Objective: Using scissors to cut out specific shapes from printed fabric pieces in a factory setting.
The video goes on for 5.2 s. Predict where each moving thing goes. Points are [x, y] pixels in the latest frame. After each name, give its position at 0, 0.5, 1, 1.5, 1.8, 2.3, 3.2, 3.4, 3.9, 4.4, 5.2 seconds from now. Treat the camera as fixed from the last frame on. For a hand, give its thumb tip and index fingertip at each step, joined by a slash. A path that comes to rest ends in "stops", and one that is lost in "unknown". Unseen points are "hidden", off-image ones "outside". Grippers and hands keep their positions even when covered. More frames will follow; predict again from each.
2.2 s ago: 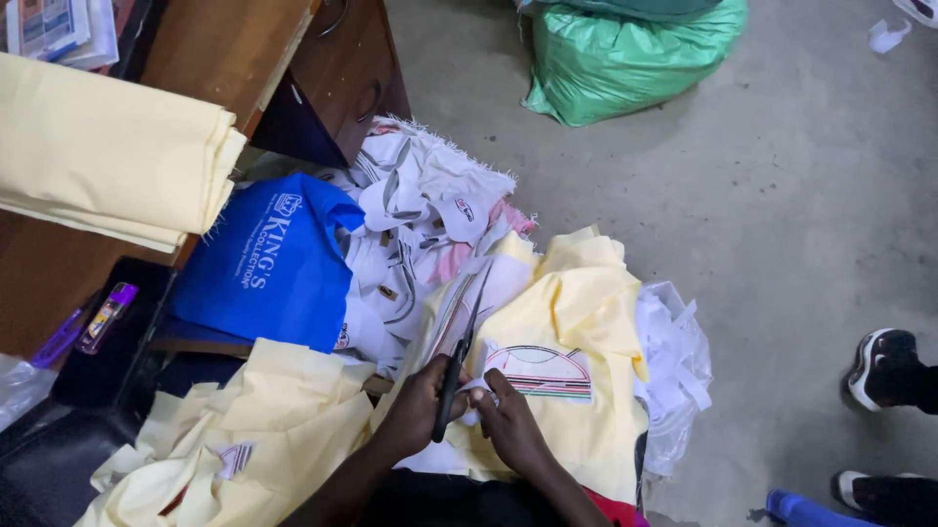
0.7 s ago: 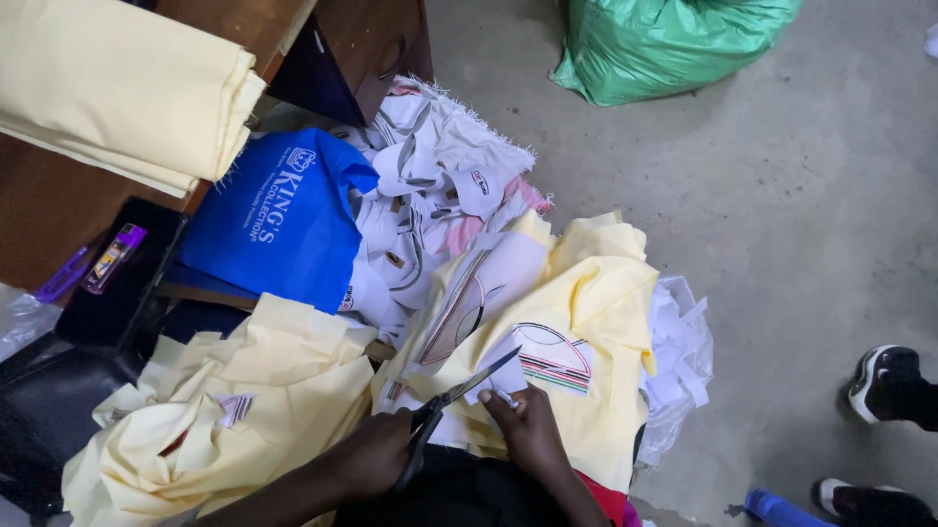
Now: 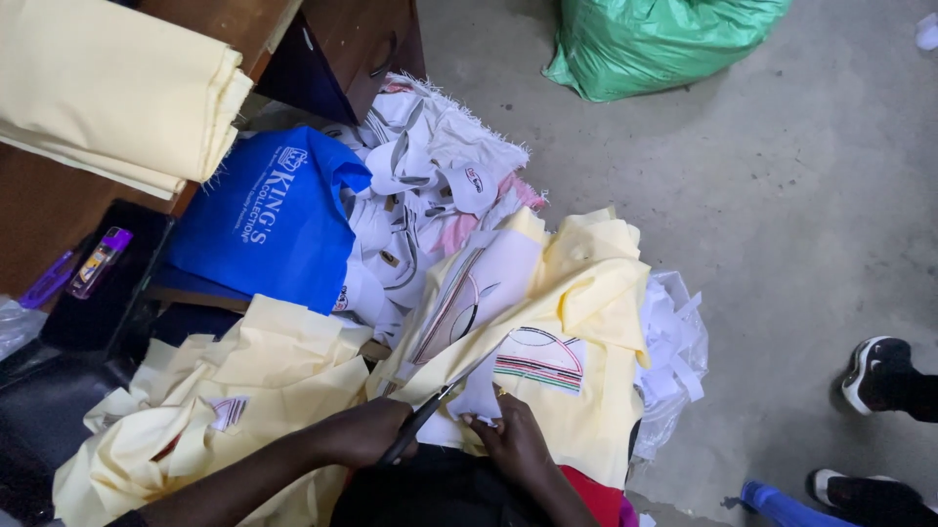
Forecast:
black-handled scissors: [441, 394] [447, 376] [532, 280] [242, 429] [293, 309] [484, 276] [512, 313] [504, 307] [440, 243] [371, 222] [440, 252]
yellow embroidered fabric piece: [551, 360] [547, 355] [562, 369] [350, 389] [275, 409] stops
yellow embroidered fabric piece: [476, 293] [476, 293] [476, 293] [476, 293] [476, 293] [562, 328] [572, 328] [564, 332] [545, 328] [602, 328] [580, 353]
white backing scrap: [478, 395] [482, 399] [495, 411] [641, 395] hidden hidden hidden hidden hidden hidden hidden
long white backing strip: hidden hidden hidden hidden hidden hidden [548, 334] [668, 368] [594, 384] [533, 463] [533, 463]
left hand: [404, 457]/[387, 448] [417, 420]/[411, 422] [511, 315]/[494, 280] [246, 408]/[248, 394] [291, 367]/[283, 356] [473, 306]/[464, 299] [490, 338]/[478, 322] [492, 333]/[473, 318] [445, 281]/[430, 272] [445, 247]/[428, 247] [472, 290]/[454, 281]
right hand: [466, 416]/[479, 425] [470, 420]/[475, 410] [507, 423]/[514, 419] [635, 390]/[630, 383] [535, 355]/[529, 351] [462, 334]/[485, 341] [516, 364]/[515, 371] [669, 398]/[668, 382] [576, 390]/[565, 383] [467, 382]/[495, 355] [485, 359]/[489, 338]

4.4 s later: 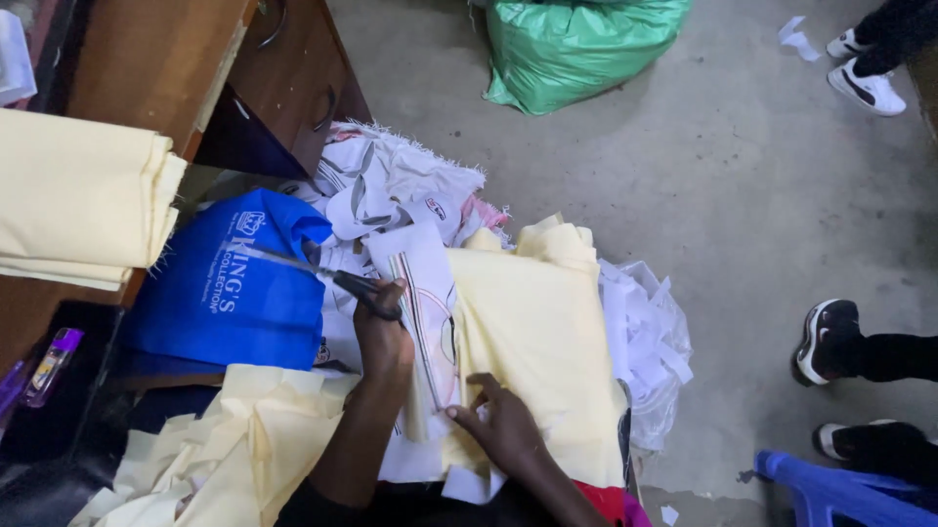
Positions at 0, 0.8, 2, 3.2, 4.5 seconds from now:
black-handled scissors: [328, 275] [401, 291] [405, 271] [430, 312] [447, 341]
yellow embroidered fabric piece: [498, 348] [503, 365] [494, 340] [491, 369] [466, 375]
long white backing strip: [472, 483] [472, 483] [472, 483] [472, 483] [519, 417]
left hand: [405, 286]/[388, 289] [439, 323]/[420, 317] [433, 298]/[425, 295] [440, 356]/[430, 336] [449, 393]/[443, 377]
right hand: [446, 415]/[471, 382] [462, 388]/[464, 366] [447, 353]/[449, 303] [464, 331]/[453, 333] [523, 361]/[519, 352]

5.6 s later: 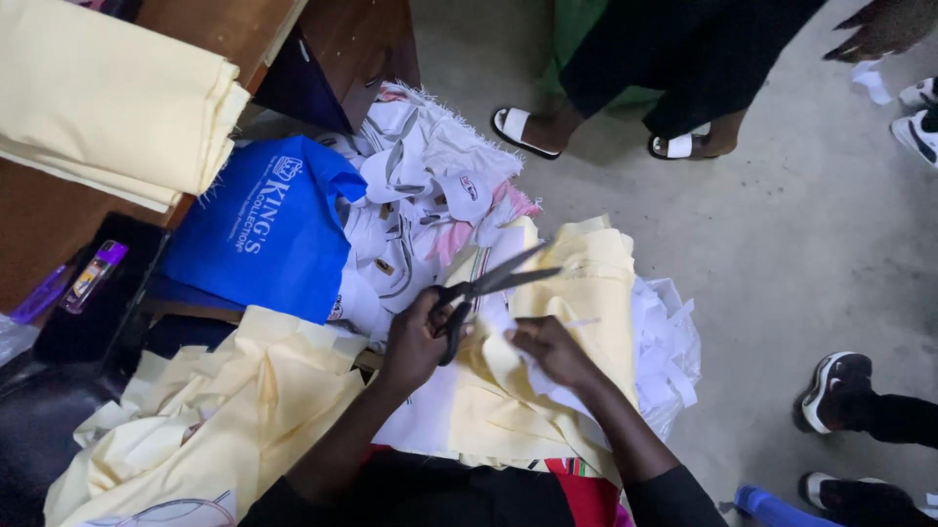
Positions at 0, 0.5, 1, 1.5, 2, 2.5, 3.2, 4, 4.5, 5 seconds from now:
black-handled scissors: [473, 288] [512, 360] [451, 306] [422, 399] [428, 419] [444, 386] [449, 347] [534, 273] [613, 303] [563, 227]
yellow embroidered fabric piece: [525, 351] [577, 361] [557, 369] [557, 366] [563, 371] [561, 368] [555, 364] [546, 365] [544, 353] [564, 352]
long white backing strip: [550, 381] [594, 462] [500, 403] [480, 389] [488, 388] [475, 406] [470, 422] [518, 478] [532, 481] [548, 480]
left hand: [470, 334]/[457, 313] [521, 425]/[508, 393] [446, 349]/[445, 340] [416, 449]/[412, 462] [406, 484]/[398, 501] [434, 445]/[421, 453] [440, 406]/[437, 408] [507, 299]/[499, 287] [582, 318]/[579, 306] [548, 271]/[551, 259]
right hand: [516, 339]/[520, 351] [559, 385]/[570, 416] [482, 343]/[486, 363] [481, 311]/[482, 334] [489, 311]/[498, 337] [476, 331]/[471, 347] [461, 351]/[470, 375] [503, 403]/[531, 429] [538, 408]/[536, 403] [560, 390]/[568, 410]

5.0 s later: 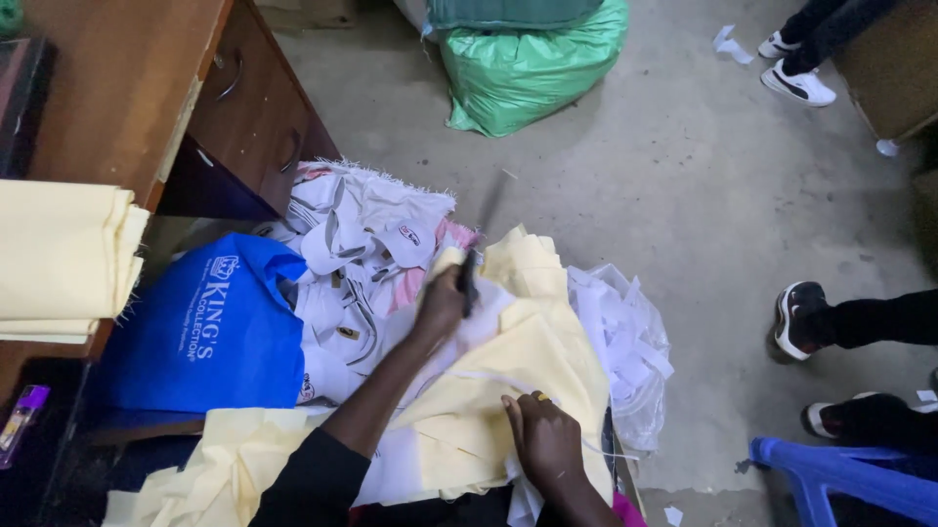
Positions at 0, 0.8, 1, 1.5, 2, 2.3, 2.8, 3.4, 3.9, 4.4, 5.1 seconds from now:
black-handled scissors: [475, 252] [445, 358] [492, 383] [441, 474] [421, 447] [422, 445] [419, 440] [414, 438] [412, 433] [408, 392] [521, 289]
yellow embroidered fabric piece: [506, 366] [511, 374] [510, 368] [506, 387] [494, 391] [496, 392] [502, 384] [498, 387] [496, 386] [496, 377] [506, 339]
long white backing strip: [523, 495] [500, 454] [510, 461] [534, 441] [519, 435] [501, 436] [478, 441] [457, 455] [458, 457] [466, 451] [567, 420]
left hand: [473, 294]/[474, 283] [455, 398]/[445, 390] [478, 406]/[468, 403] outside [401, 502]/[395, 508] [412, 498]/[407, 476] [401, 498]/[393, 499] [389, 506]/[380, 502] [387, 477]/[383, 460] [385, 444]/[376, 435] [513, 306]/[499, 300]
right hand: [508, 403]/[523, 420] [492, 369]/[471, 401] [490, 378]/[495, 400] [508, 368]/[552, 405] [495, 370]/[543, 414] [483, 395]/[530, 431] [463, 420]/[468, 424] [441, 453]/[438, 443] [442, 460]/[456, 479] [459, 457]/[465, 462] [569, 419]/[563, 412]

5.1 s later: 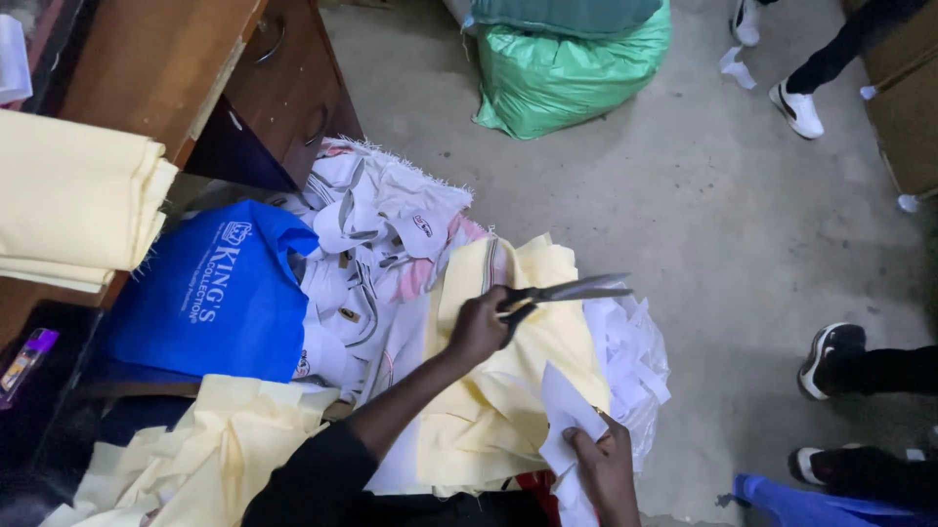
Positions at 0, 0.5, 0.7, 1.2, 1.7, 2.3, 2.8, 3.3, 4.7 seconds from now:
black-handled scissors: [536, 296] [168, 516] [227, 371] [354, 330] [358, 336] [363, 343] [402, 297] [435, 311] [352, 253]
yellow embroidered fabric piece: [513, 344] [221, 480] [189, 493] stops
yellow embroidered fabric piece: hidden [474, 377] [474, 377] [474, 377] [474, 377] [472, 381] [494, 390] [472, 396] [434, 414]
long white backing strip: [569, 432] [610, 402] [642, 380] [617, 354] [583, 346] hidden hidden hidden hidden
torn white backing sheet: hidden [378, 389] [378, 389] [378, 389] [378, 389] [382, 412] [453, 401] [449, 412] [441, 437]
left hand: [527, 312]/[512, 304] [179, 489]/[143, 501] [267, 402]/[243, 407] [378, 344]/[377, 358] unknown
right hand: [571, 431]/[565, 423] [613, 388]/[607, 389] [648, 372]/[650, 375] [613, 356]/[612, 362] [575, 350]/[596, 355] [569, 362]/[573, 348] [622, 401]/[634, 400] [459, 382]/[497, 359] [455, 391]/[462, 390]

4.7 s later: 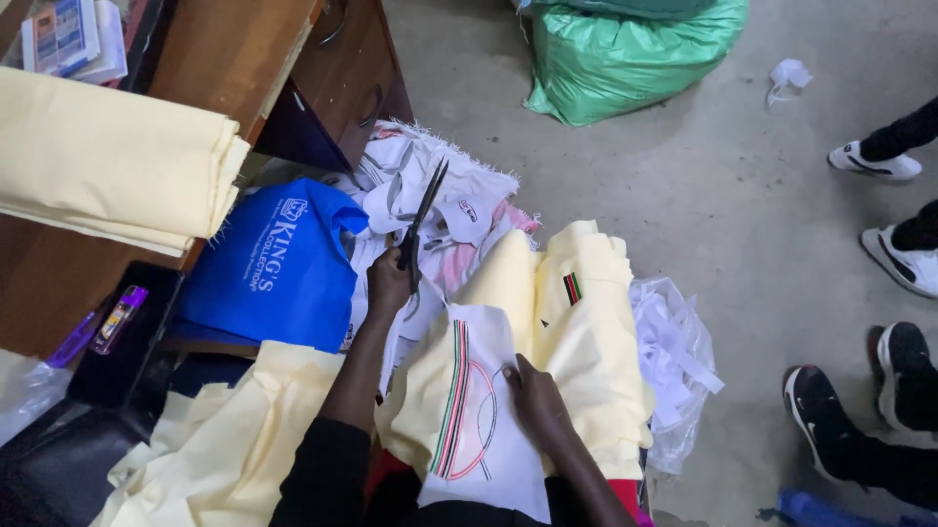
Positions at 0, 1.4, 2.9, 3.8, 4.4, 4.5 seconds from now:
black-handled scissors: [415, 227] [502, 348] [528, 319] [549, 208] [473, 320] [476, 310]
yellow embroidered fabric piece: [484, 388] [495, 388] [509, 382] [557, 362] [568, 362] [568, 362]
torn white backing sheet: [491, 410] [495, 402] [588, 403] [652, 306] [558, 383] [561, 382]
left hand: [414, 258]/[413, 260] [479, 384]/[471, 360] [514, 370]/[505, 355] [538, 257]/[525, 241] [500, 379]/[493, 366] [493, 366]/[497, 367]
right hand: [507, 368]/[512, 368] [505, 397]/[519, 419] [605, 359]/[601, 355] [682, 295]/[711, 276] [506, 382]/[525, 395] [506, 388]/[518, 400]

